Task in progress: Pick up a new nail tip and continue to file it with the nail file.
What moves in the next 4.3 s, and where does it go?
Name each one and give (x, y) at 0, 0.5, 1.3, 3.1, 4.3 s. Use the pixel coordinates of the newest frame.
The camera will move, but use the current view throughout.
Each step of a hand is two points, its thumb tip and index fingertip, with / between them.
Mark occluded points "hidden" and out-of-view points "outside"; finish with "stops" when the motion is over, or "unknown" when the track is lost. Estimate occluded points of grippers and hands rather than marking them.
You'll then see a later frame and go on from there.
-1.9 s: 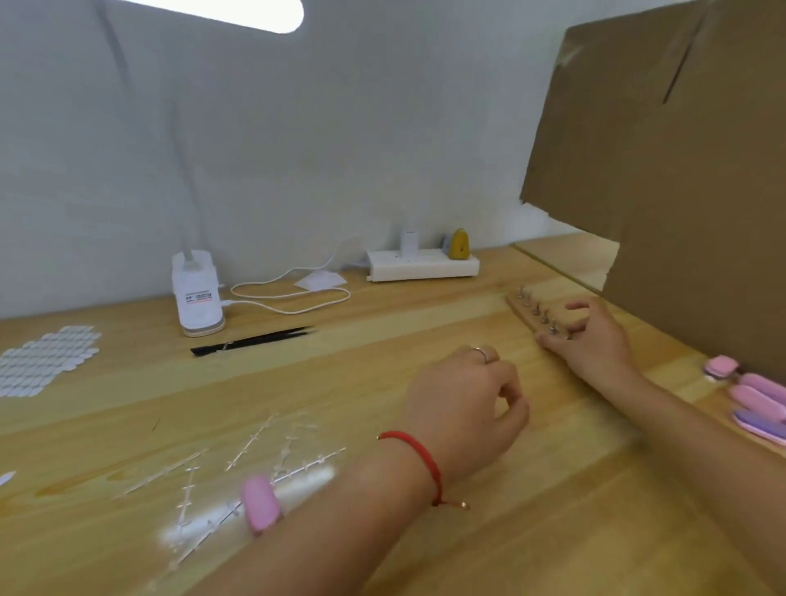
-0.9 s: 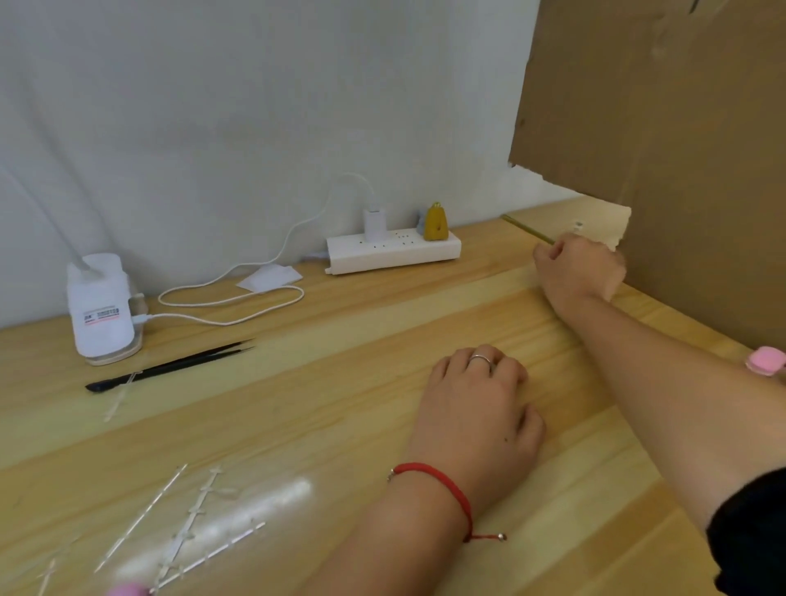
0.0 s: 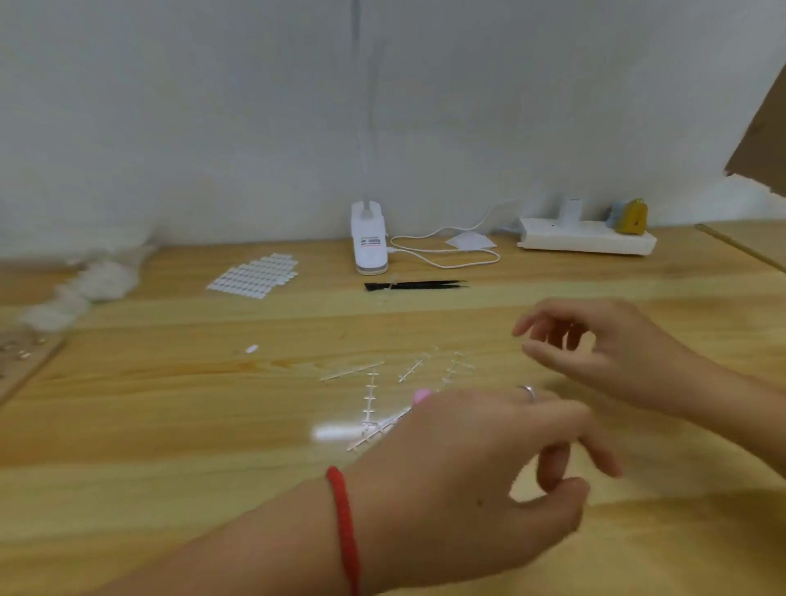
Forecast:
wooden nail stand with five pegs: (25, 364) (25, 364) outside (433, 524) (433, 524)
left hand: (590, 491)/(627, 473) (258, 484)/(276, 443) (66, 342)/(36, 293) unknown
right hand: (524, 350)/(513, 342) (430, 431)/(418, 410) (437, 406)/(423, 388) unknown

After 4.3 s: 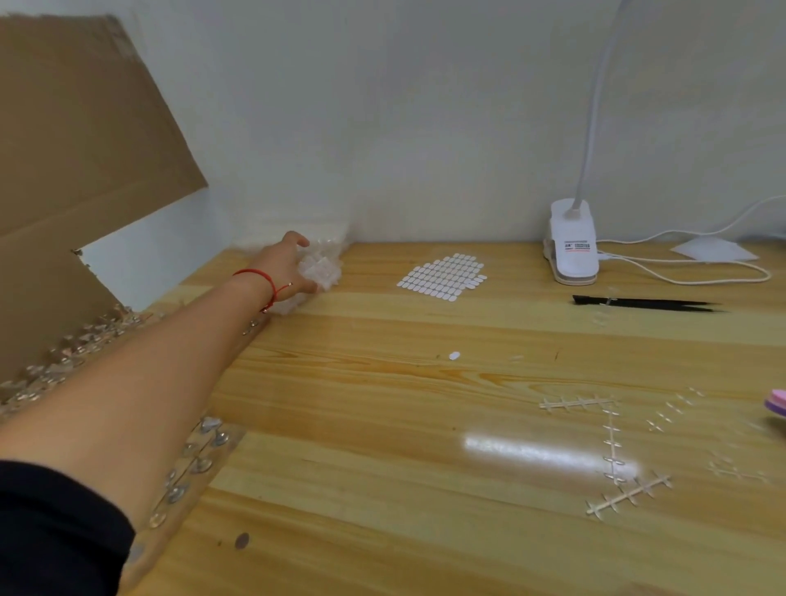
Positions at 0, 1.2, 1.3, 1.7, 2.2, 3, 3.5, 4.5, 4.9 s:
clear plastic strip of nail tips: hidden hidden hidden (775, 457) outside (741, 501) (780, 542) (778, 550) (785, 547)

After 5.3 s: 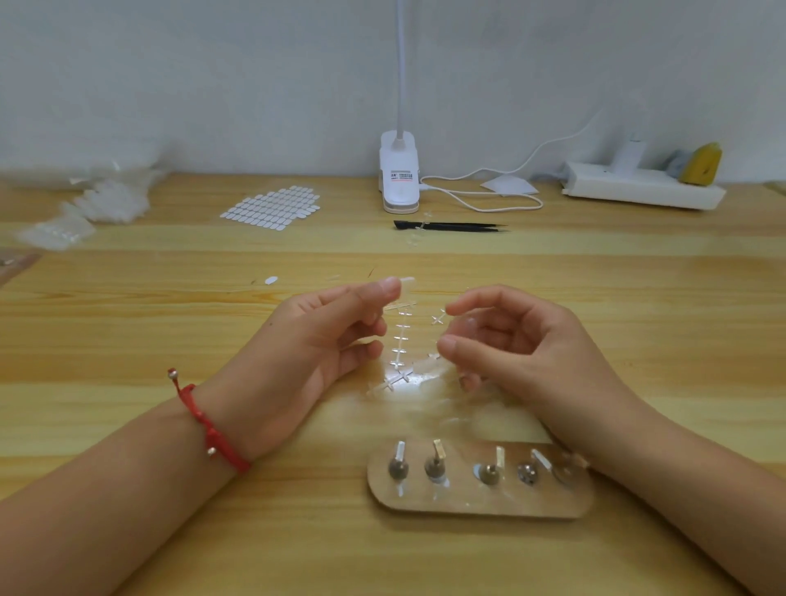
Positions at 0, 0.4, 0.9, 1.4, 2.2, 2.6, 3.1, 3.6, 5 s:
pink and purple nail file: (520, 338) (520, 338) (441, 319) (440, 337) (441, 337) (443, 340) (440, 344) (445, 336) (449, 324)
clear plastic strip of nail tips: (442, 381) (412, 378) stops
single clear nail tip: (405, 281) (403, 280) (412, 296) (428, 319) (425, 316) (421, 315) (429, 317) (433, 322) (437, 327)
left hand: (416, 302)/(398, 308) (395, 294)/(394, 305) (410, 310)/(418, 312) (430, 312)/(432, 338) (424, 313)/(431, 339) (422, 308)/(430, 332) (423, 304)/(433, 318) (428, 313)/(435, 328) (429, 315)/(433, 335)
right hand: (443, 351)/(442, 316) (516, 331)/(506, 298) (455, 341)/(432, 283) (441, 364)/(431, 302) (448, 349)/(428, 299) (442, 343)/(426, 301) (431, 365)/(433, 320) (441, 367)/(452, 319) (461, 342)/(445, 303)

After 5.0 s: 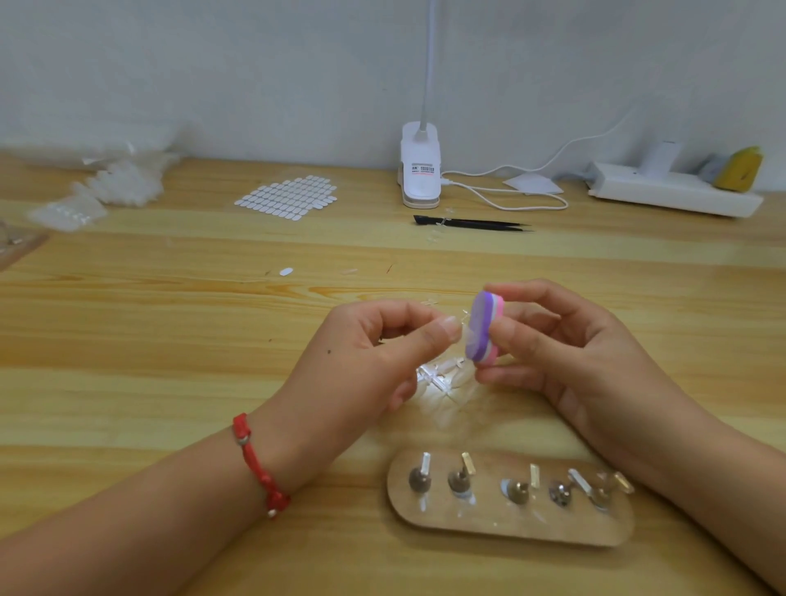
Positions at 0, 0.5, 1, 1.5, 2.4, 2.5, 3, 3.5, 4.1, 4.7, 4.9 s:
pink and purple nail file: (484, 328) (485, 331) (476, 343) (480, 331) (488, 329) (500, 322) (484, 341) (483, 334) (486, 334) (478, 355) (469, 356)
left hand: (460, 317)/(462, 338) (461, 316)/(467, 333) (461, 310)/(468, 327) (456, 307)/(461, 321) (475, 330)/(474, 352) (479, 335)/(477, 356) (474, 331)/(475, 349) (465, 317)/(469, 334) (462, 315)/(466, 336) (457, 308)/(452, 327) (472, 319)/(451, 338)
right hand: (497, 348)/(478, 305) (492, 350)/(478, 307) (478, 378)/(484, 320) (482, 365)/(484, 313) (484, 354)/(484, 306) (486, 349)/(490, 301) (478, 352)/(471, 316) (502, 349)/(486, 308) (499, 357)/(498, 314) (471, 374)/(480, 329) (456, 382)/(474, 335)

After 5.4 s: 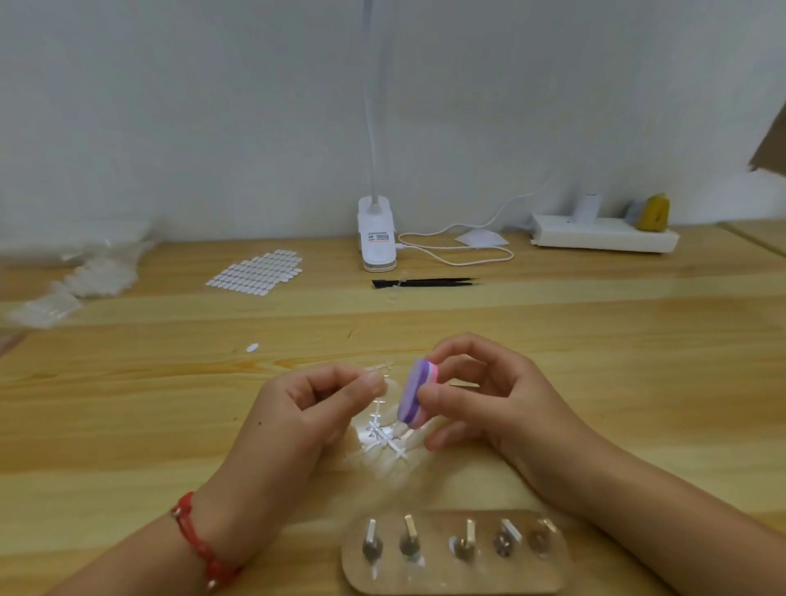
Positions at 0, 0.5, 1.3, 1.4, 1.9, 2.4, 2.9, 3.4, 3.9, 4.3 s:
pink and purple nail file: (418, 393) (400, 454) (395, 500) (397, 497) (396, 495) (415, 399) (413, 411) (420, 412) (419, 400) (418, 400)
single clear nail tip: (387, 379) (393, 382) (374, 365) (375, 366) (374, 366) (392, 382) (397, 392) (399, 395) (398, 399) (402, 405)
left hand: (387, 389)/(391, 401) (389, 380)/(392, 393) (362, 362)/(375, 373) (360, 363)/(377, 372) (363, 360)/(377, 371) (384, 383)/(397, 392) (396, 391)/(402, 406) (401, 394)/(407, 409) (398, 393)/(404, 408) (402, 399)/(404, 417)
right hand: (413, 408)/(417, 377) (405, 426)/(411, 402) (385, 504)/(378, 479) (386, 500)/(369, 476) (403, 527)/(388, 485) (418, 411)/(401, 342) (418, 415)/(394, 369) (424, 405)/(390, 368) (426, 407)/(395, 363) (420, 413)/(413, 379)

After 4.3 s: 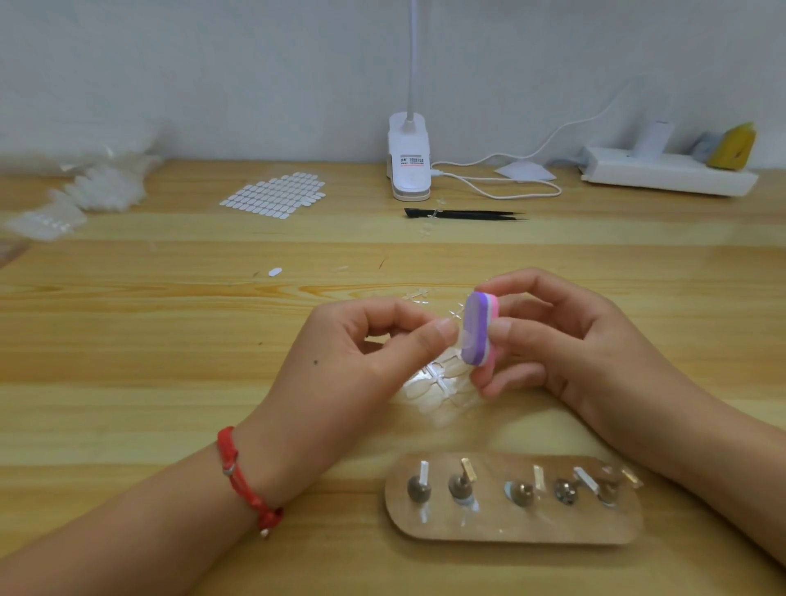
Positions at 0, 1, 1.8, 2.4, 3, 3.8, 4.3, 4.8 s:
pink and purple nail file: (479, 328) (484, 330) (480, 338) (473, 354) (481, 332) (485, 325) (487, 310) (554, 333)
single clear nail tip: (463, 332) (467, 339) (467, 336) (447, 300) (465, 337) (474, 339) (466, 329) (472, 328)
left hand: (466, 323)/(462, 346) (476, 336)/(467, 350) (476, 338)/(468, 352) (462, 307)/(448, 316) (465, 336)/(462, 349) (493, 334)/(469, 352) (471, 327)/(465, 348) (467, 318)/(469, 326)
right hand: (483, 342)/(472, 305) (490, 333)/(481, 310) (478, 343)/(459, 307) (484, 349)/(458, 316) (482, 345)/(469, 298) (495, 324)/(476, 295) (498, 320)/(491, 285) (529, 296)/(505, 313)

